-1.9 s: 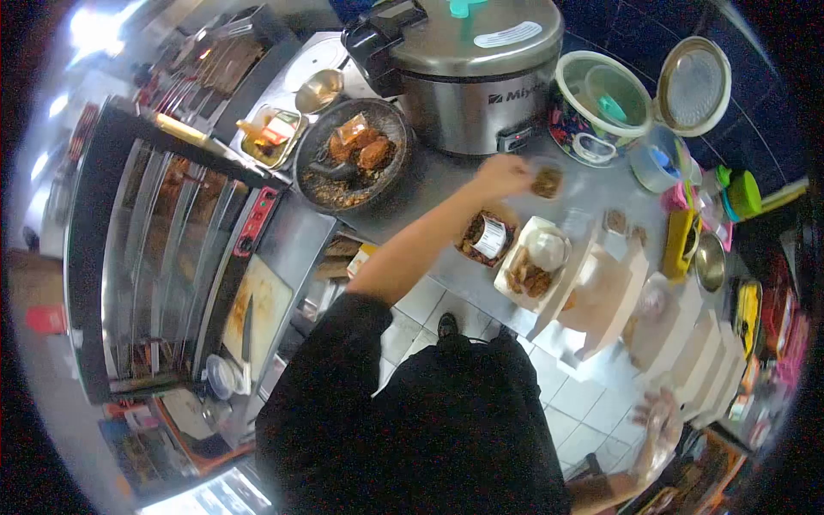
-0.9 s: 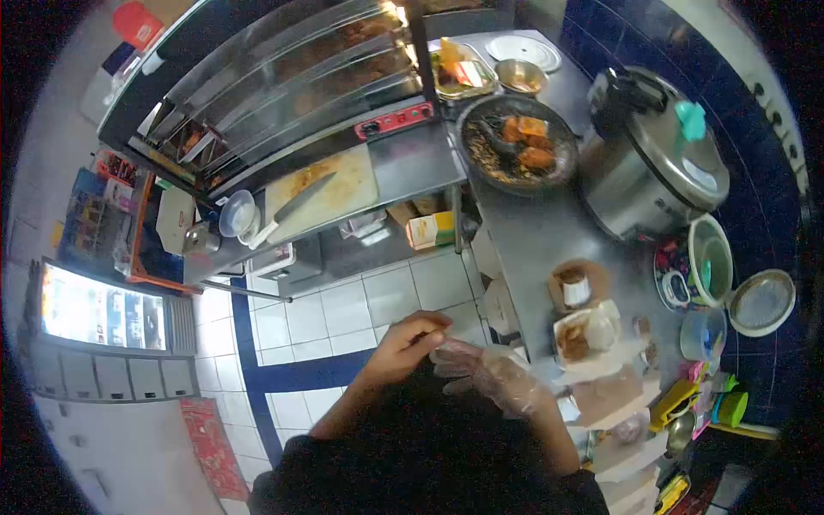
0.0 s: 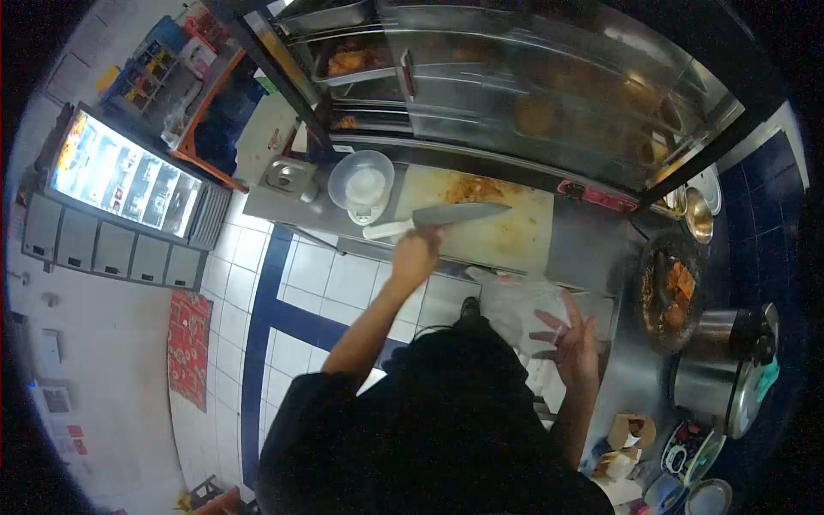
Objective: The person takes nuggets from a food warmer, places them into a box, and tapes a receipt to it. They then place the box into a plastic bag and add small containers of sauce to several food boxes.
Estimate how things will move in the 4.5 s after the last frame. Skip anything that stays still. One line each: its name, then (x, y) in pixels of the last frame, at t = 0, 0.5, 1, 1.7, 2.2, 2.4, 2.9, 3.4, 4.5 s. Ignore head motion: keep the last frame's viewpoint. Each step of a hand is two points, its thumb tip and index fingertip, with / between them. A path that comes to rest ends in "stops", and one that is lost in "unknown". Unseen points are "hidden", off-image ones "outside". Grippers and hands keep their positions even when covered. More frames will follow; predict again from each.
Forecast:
nugget box (white, green and orange carton): (732, 427) (732, 427) (732, 427) (732, 427) (732, 427) (695, 189) (700, 198) (687, 185) (616, 345)
white-handled kitchen knife: (438, 218) (438, 218) (440, 217) (468, 219) (487, 223) stops
sliding glass door of food warmer: (483, 90) (483, 90) (483, 90) (483, 90) (419, 91) (392, 77) (352, 58) stops
left hand: (443, 232)/(433, 235) (339, 53)/(349, 58) (433, 233)/(427, 217) (434, 246)/(438, 232) (410, 67)/(380, 67) (394, 68)/(366, 66) (294, 71)/(264, 82) (325, 107)/(285, 93) (599, 275)/(600, 294)
right hand: (597, 312)/(564, 292) (616, 252)/(586, 239) (587, 256)/(565, 242) (537, 230)/(514, 225) (695, 225)/(689, 223) (683, 197)/(685, 201) (664, 188)/(657, 191) (668, 179)/(666, 181) (642, 393)/(648, 375)

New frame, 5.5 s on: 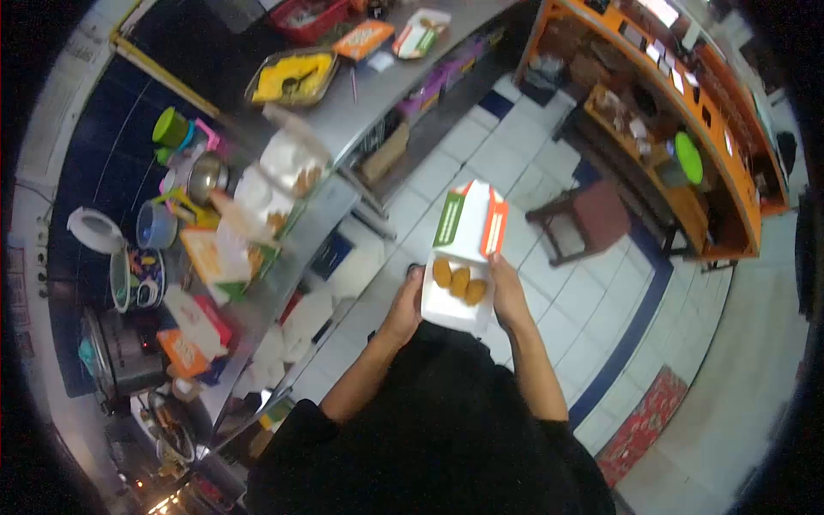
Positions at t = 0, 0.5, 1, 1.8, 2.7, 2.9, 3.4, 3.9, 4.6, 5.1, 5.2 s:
nugget box (white, green and orange carton): (463, 261) (494, 53) (463, 12) (458, 9) (456, 6) outside (467, 8) outside (471, 2) (485, 1) outside
left hand: (417, 266)/(441, 262) (475, 40)/(486, 49) outside/(449, 5) (528, 121)/(522, 135) outside outside outside outside outside outside outside
right hand: (496, 248)/(477, 246) (569, 47)/(560, 60) outside outside outside outside outside outside outside outside outside

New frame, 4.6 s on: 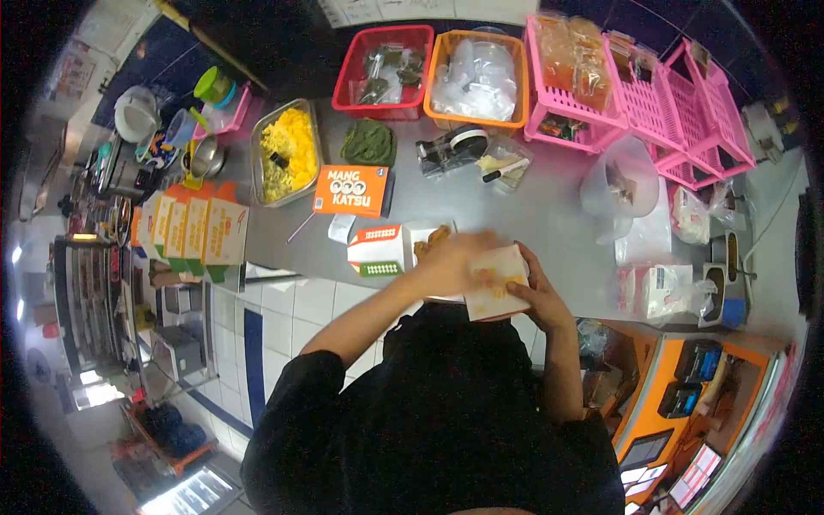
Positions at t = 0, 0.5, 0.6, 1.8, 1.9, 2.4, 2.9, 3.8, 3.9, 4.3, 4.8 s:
nugget box (white, green and orange carton): (497, 283) (540, 289) (548, 281) (501, 267) (503, 264) (495, 248) (480, 257) (529, 282) (538, 292) (558, 319) (539, 294)
yellow tape dispenser: (191, 165) hidden hidden (185, 171) (189, 169) (198, 171) (188, 163) (315, 140) (377, 151) (415, 168) (415, 161)
left hand: (491, 264)/(494, 230) (411, 147)/(405, 157) (368, 160)/(374, 169) (177, 138)/(168, 144) (185, 140)/(176, 146) (197, 144)/(181, 147) (192, 148)/(183, 145) (307, 108)/(303, 105) (380, 117)/(370, 113) (439, 145)/(400, 124) (409, 170)/(406, 178)
right hand: (515, 278)/(519, 244) (548, 297)/(544, 278) (560, 289)/(550, 271) (447, 283)/(468, 259) (436, 275)/(466, 250) (434, 237)/(452, 230) (437, 229)/(448, 225) (538, 283)/(539, 261) (551, 294)/(555, 269) (581, 331)/(591, 305) (560, 305)/(565, 277)

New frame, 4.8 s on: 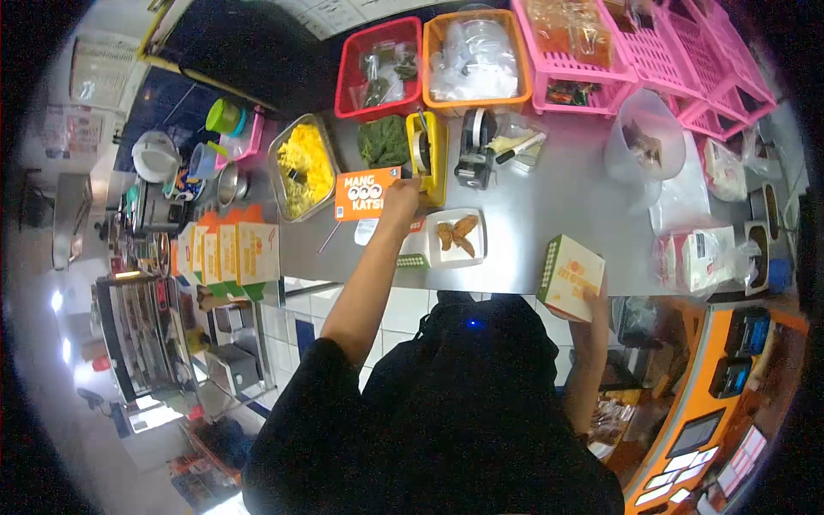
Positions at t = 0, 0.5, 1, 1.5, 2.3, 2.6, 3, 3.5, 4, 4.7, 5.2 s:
nugget box (white, green and orange carton): (570, 277) (556, 270) (525, 236) (510, 260) (567, 217) stops
chicken wing box (white, green and orange carton): (440, 239) (440, 239) (440, 239) (440, 239) (457, 255) (476, 228) (477, 250) (478, 248) (465, 230) (480, 269) (504, 277)
left hand: (417, 168)/(418, 176) (413, 193)/(420, 193) (515, 260)/(505, 272) (499, 284)/(474, 277) (417, 256)/(414, 248) (463, 204)/(449, 184) (441, 237)/(444, 215) (475, 280)/(477, 246) (473, 227)/(466, 204) (468, 294)/(476, 252) (420, 178)/(429, 181)
right hand: (587, 289)/(593, 256) (571, 279)/(573, 255) (547, 242)/(544, 233) (534, 265)/(517, 260) (495, 260)/(505, 252) (492, 227)/(508, 215) (509, 257)/(514, 241) (490, 280)/(502, 255) (464, 279)/(470, 253) (492, 276)/(507, 244) (511, 286)/(529, 253)

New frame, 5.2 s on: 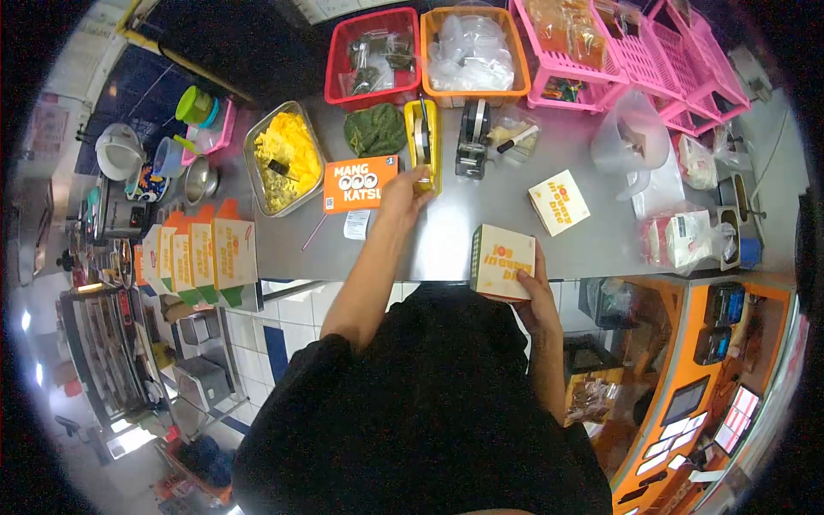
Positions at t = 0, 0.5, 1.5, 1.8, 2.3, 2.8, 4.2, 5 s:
chicken wing box (white, green and orange carton): (503, 263) (500, 229) (469, 226) (463, 228) (463, 228) (463, 228) (475, 230) (456, 240)
pink pen: (314, 232) (314, 232) (316, 237) (314, 267) (340, 264) (347, 259) (314, 211) (314, 211)
left hand: (418, 167)/(425, 171) (438, 200)/(441, 208) (308, 242)/(300, 240) (325, 257)/(329, 254) (340, 242)/(338, 245) (347, 238)/(345, 240) (347, 228)/(342, 225) (355, 222)/(335, 221)
right hand: (518, 269)/(529, 238) (520, 232)/(506, 229) (469, 231)/(494, 221) (371, 253)/(365, 233) (366, 256)/(362, 236) (367, 255)/(363, 239) (479, 225)/(497, 219) (464, 233)/(479, 218)

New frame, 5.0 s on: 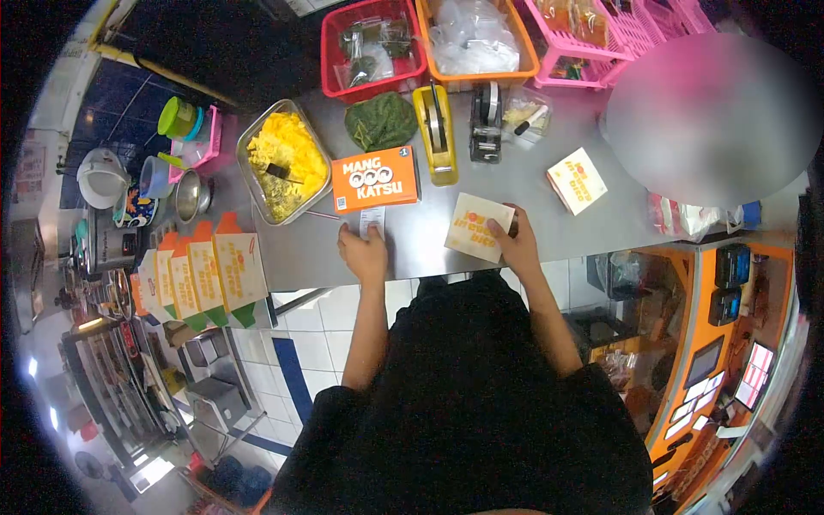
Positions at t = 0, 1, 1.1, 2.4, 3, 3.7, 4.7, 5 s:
chicken wing box (white, green and orange carton): (480, 228) (471, 234) (471, 235) (500, 224) (524, 204) (577, 176) (384, 247) (528, 251)
orange Mang Katsu box: (375, 179) (375, 179) (375, 179) (375, 179) (375, 179) (375, 179) (374, 209) (516, 208)
white paper receipt: (372, 223) (484, 238) (484, 238) (511, 234) (524, 221) (586, 186) (395, 241) (544, 250)
left hand: (372, 220)/(348, 221) (445, 155)/(440, 159) (447, 150)/(448, 155) (447, 156)/(447, 160) (513, 220)/(516, 237) (570, 166)/(549, 155) (371, 243)/(386, 235) (523, 234)/(519, 226)
right hand: (491, 220)/(503, 203) (486, 228)/(497, 214) (486, 228)/(498, 213) (516, 226)/(525, 215) (533, 218)/(553, 210) (597, 181)/(606, 180) (387, 228)/(409, 217) (548, 229)/(552, 229)

